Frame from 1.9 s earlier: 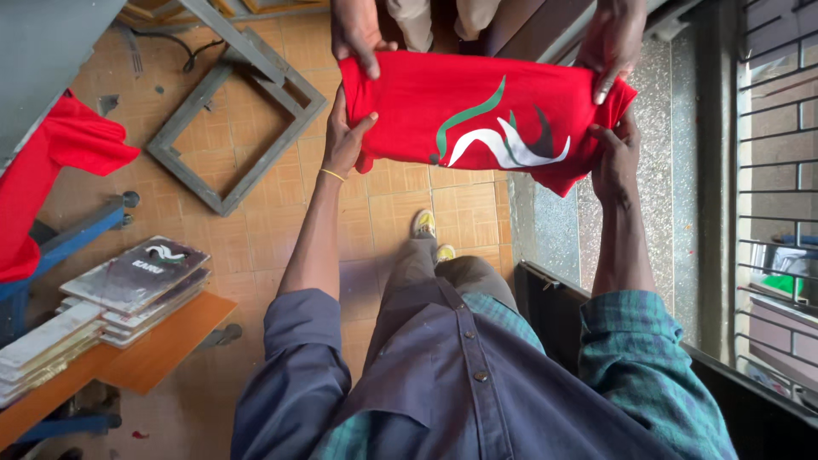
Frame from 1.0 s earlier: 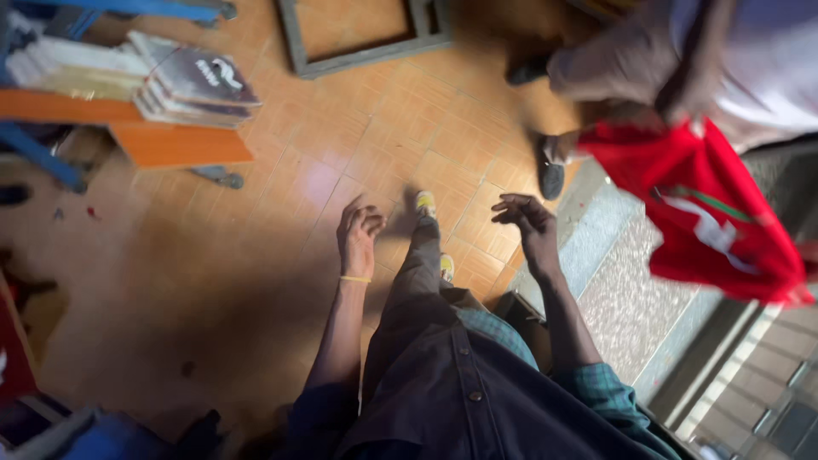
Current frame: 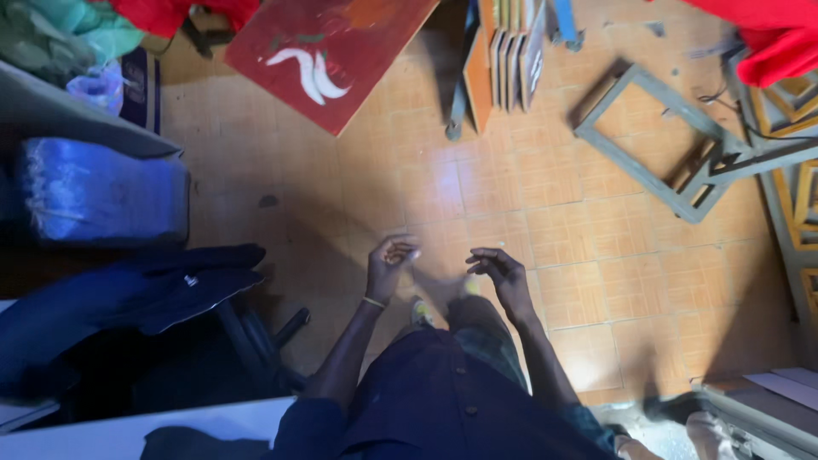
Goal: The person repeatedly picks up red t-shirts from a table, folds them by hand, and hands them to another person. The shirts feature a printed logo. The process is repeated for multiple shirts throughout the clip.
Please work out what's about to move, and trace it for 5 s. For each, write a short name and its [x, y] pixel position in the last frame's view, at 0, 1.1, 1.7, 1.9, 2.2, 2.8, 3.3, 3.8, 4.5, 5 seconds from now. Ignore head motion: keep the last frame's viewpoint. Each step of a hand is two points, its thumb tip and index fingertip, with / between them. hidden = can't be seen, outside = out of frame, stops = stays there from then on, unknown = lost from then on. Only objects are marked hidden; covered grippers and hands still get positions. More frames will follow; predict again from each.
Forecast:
red t-shirt with rooster logo: [777, 32] [777, 32] [777, 32] [777, 32] [777, 32] [777, 32] [382, 108] [361, 152] [367, 120] [329, 146]
left hand: [421, 259]/[413, 243] [260, 123]/[264, 120] [249, 158]/[251, 146] [250, 163]/[251, 147] [228, 143]/[232, 139] [278, 172]/[289, 172] [284, 116]/[286, 114] [218, 179]/[238, 160] [238, 64]/[255, 77] [176, 84]/[177, 92]
right hand: [482, 266]/[473, 257] [296, 130]/[285, 119] [251, 160]/[245, 148] [248, 153]/[241, 142] [249, 160]/[242, 148] [347, 172]/[348, 164] [332, 142]/[334, 136] [310, 211]/[308, 205] [373, 165]/[359, 174] [341, 202]/[333, 211]

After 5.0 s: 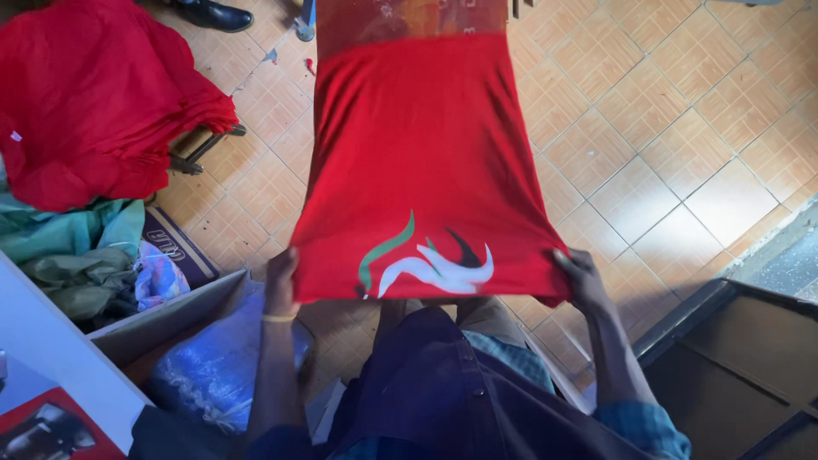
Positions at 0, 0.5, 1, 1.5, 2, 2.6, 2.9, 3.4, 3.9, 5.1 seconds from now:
red t-shirt with rooster logo: [424, 192] [514, 276] [743, 216] outside outside outside outside outside hidden hidden
red t-shirt with rooster logo: hidden hidden hidden outside outside outside outside outside outside [425, 99]
left hand: [295, 255]/[299, 260] [345, 300]/[336, 287] [615, 156]/[606, 152] outside outside outside outside outside [655, 273]/[642, 257] [382, 193]/[381, 188]
right hand: [553, 258]/[549, 271] [684, 256]/[656, 254] outside outside outside outside outside outside [753, 218]/[743, 221] [447, 191]/[448, 186]

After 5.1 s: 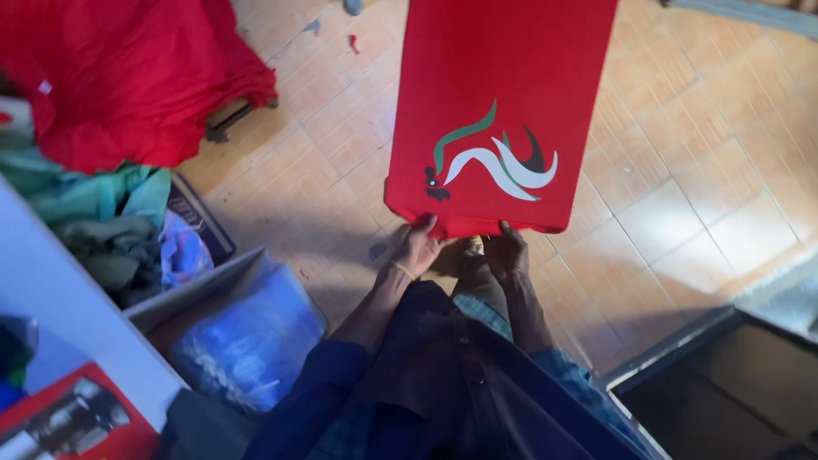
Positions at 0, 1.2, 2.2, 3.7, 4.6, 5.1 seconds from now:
red t-shirt with rooster logo: [496, 128] [477, 142] [540, 344] outside outside outside
left hand: [437, 214]/[436, 208] [380, 171]/[399, 178] [350, 346]/[363, 336] outside outside outside
right hand: [504, 221]/[505, 217] [565, 206]/[553, 209] [676, 324]/[677, 333] outside outside outside

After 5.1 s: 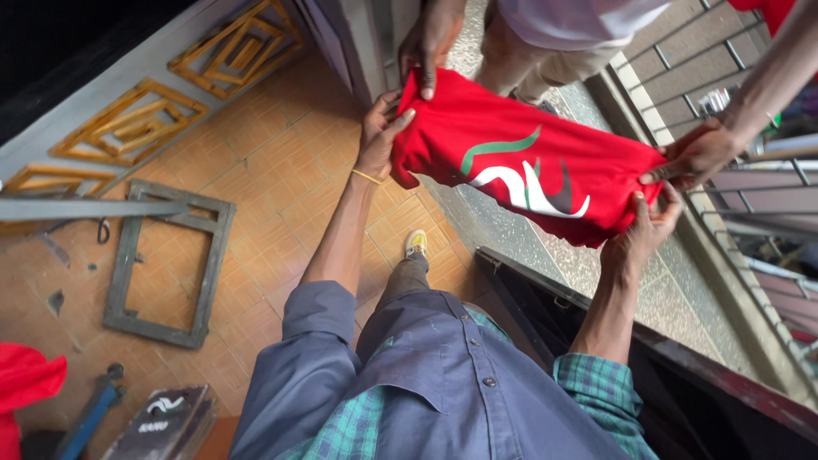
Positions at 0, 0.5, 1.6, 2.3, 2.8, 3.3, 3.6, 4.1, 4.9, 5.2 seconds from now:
left hand: [414, 114]/[408, 92] [377, 283]/[376, 269] outside outside outside outside outside outside outside outside
right hand: [633, 194]/[663, 185] [525, 284]/[526, 276] outside outside outside outside outside outside outside outside

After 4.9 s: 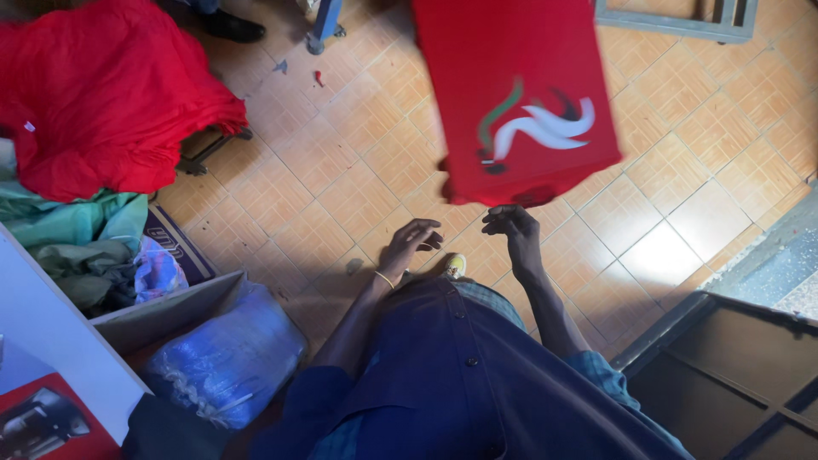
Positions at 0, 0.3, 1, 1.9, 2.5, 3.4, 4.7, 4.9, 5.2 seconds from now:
red t-shirt with rooster logo: [521, 102] [521, 102] [422, 107] [417, 101] [422, 146] [537, 227] outside outside outside
left hand: [433, 228]/[438, 223] [433, 212]/[431, 206] [401, 202]/[396, 191] [330, 148]/[346, 161] [281, 230]/[284, 241] [356, 201]/[362, 202] outside outside outside
right hand: [499, 217]/[491, 212] [457, 210]/[448, 205] [462, 213]/[465, 201] [504, 156]/[495, 182] [554, 242]/[561, 260] [650, 246]/[647, 241] outside outside outside

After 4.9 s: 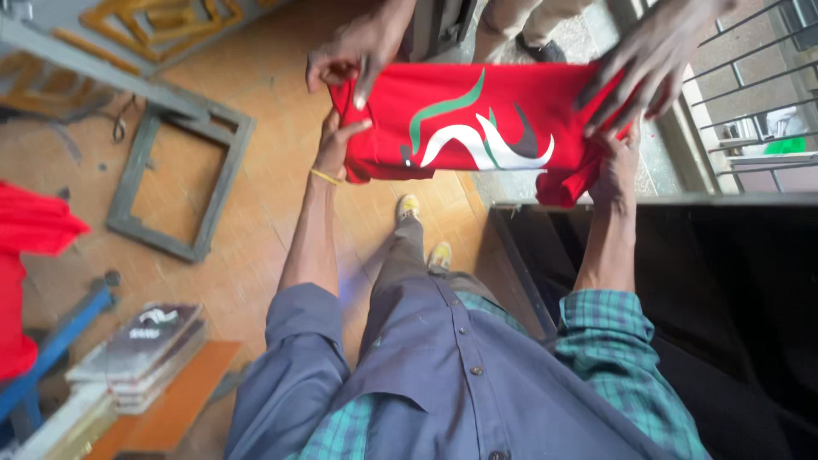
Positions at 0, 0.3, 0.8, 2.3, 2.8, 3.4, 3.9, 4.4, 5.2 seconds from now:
red t-shirt with rooster logo: [479, 121] [508, 86] [599, 13] hidden hidden hidden hidden hidden hidden
red t-shirt with green print: [19, 262] [19, 262] [19, 262] [19, 262] outside outside outside outside outside
left hand: [379, 122]/[363, 90] [396, 49]/[385, 7] [363, 72]/[345, 37] outside outside outside outside outside outside
right hand: [586, 124]/[618, 96] [616, 101]/[639, 88] [602, 122]/[599, 116] outside outside outside outside outside outside

